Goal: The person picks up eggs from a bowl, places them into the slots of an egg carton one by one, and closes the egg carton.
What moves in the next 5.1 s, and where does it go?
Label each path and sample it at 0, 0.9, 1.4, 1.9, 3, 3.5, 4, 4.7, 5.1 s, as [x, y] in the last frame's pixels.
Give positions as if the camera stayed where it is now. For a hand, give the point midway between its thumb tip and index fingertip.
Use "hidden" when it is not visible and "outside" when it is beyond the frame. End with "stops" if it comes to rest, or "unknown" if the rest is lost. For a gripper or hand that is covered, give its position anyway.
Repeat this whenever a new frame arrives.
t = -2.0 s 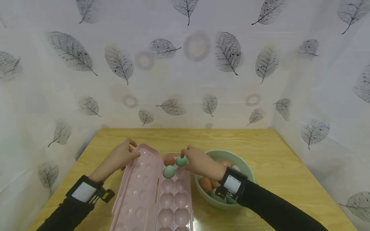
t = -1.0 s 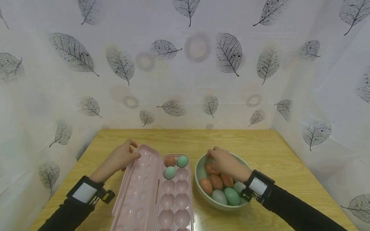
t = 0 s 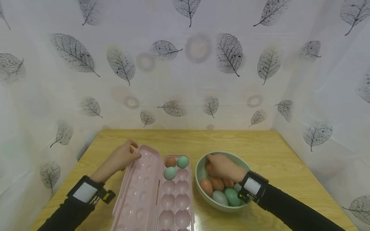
brown egg: [210, 169] [211, 168] [212, 164] [215, 157] [197, 157] [181, 162] [178, 165] [180, 169] [181, 173]
right hand: [208, 168] [210, 172] [212, 168] [216, 160] [195, 160] [179, 165] [176, 169] [178, 171] [179, 172]

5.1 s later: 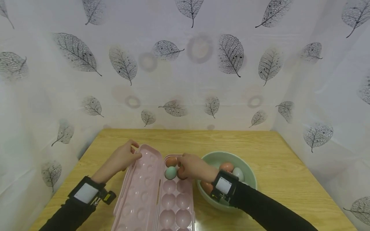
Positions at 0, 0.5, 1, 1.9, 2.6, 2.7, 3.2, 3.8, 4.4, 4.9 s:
brown egg: [227, 168] [227, 168] [227, 168] [227, 168] [227, 168] [227, 168] [227, 168] [227, 168] [219, 171] [217, 169]
right hand: [180, 172] [179, 171] [180, 172] [182, 167] [199, 164] [203, 163] [217, 162] [221, 165] [218, 171] [218, 172]

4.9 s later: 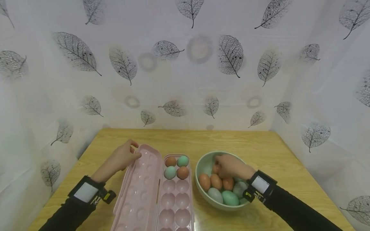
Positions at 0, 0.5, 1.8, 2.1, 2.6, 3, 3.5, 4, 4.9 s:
brown egg: [217, 169] [218, 163] [220, 156] [220, 157] [219, 158] [214, 159] [207, 159] [198, 160] [181, 166]
right hand: [218, 171] [216, 167] [220, 160] [220, 160] [219, 160] [214, 161] [207, 161] [198, 162] [179, 169]

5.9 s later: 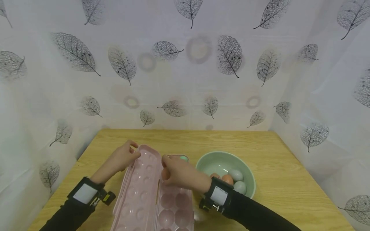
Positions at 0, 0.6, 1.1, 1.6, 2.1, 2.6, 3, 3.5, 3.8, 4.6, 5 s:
brown egg: [166, 174] [165, 178] [164, 182] [165, 185] [166, 185] stops
right hand: [165, 176] [166, 180] [164, 184] [166, 190] [166, 189] [165, 189] [164, 186] [163, 180] [163, 180] [169, 175] [173, 170]

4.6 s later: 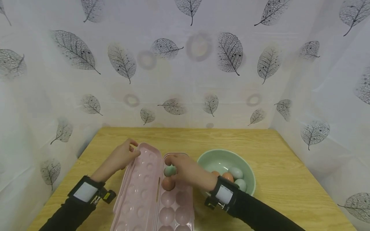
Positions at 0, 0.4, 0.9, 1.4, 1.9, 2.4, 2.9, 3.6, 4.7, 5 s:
right hand: [169, 173] [173, 168] [182, 168] [190, 166] [201, 167] [207, 167] [205, 168] [202, 177] [205, 182] [205, 182]

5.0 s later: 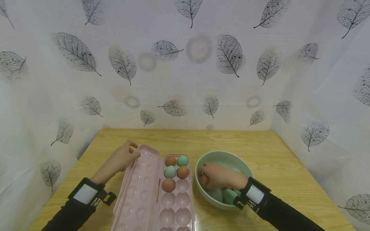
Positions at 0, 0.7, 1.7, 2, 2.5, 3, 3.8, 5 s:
brown egg: [204, 180] [204, 179] [205, 172] [205, 172] [204, 172] [201, 172] [201, 170] [183, 175]
right hand: [205, 183] [204, 181] [205, 175] [205, 174] [204, 175] [201, 174] [200, 171] [181, 178]

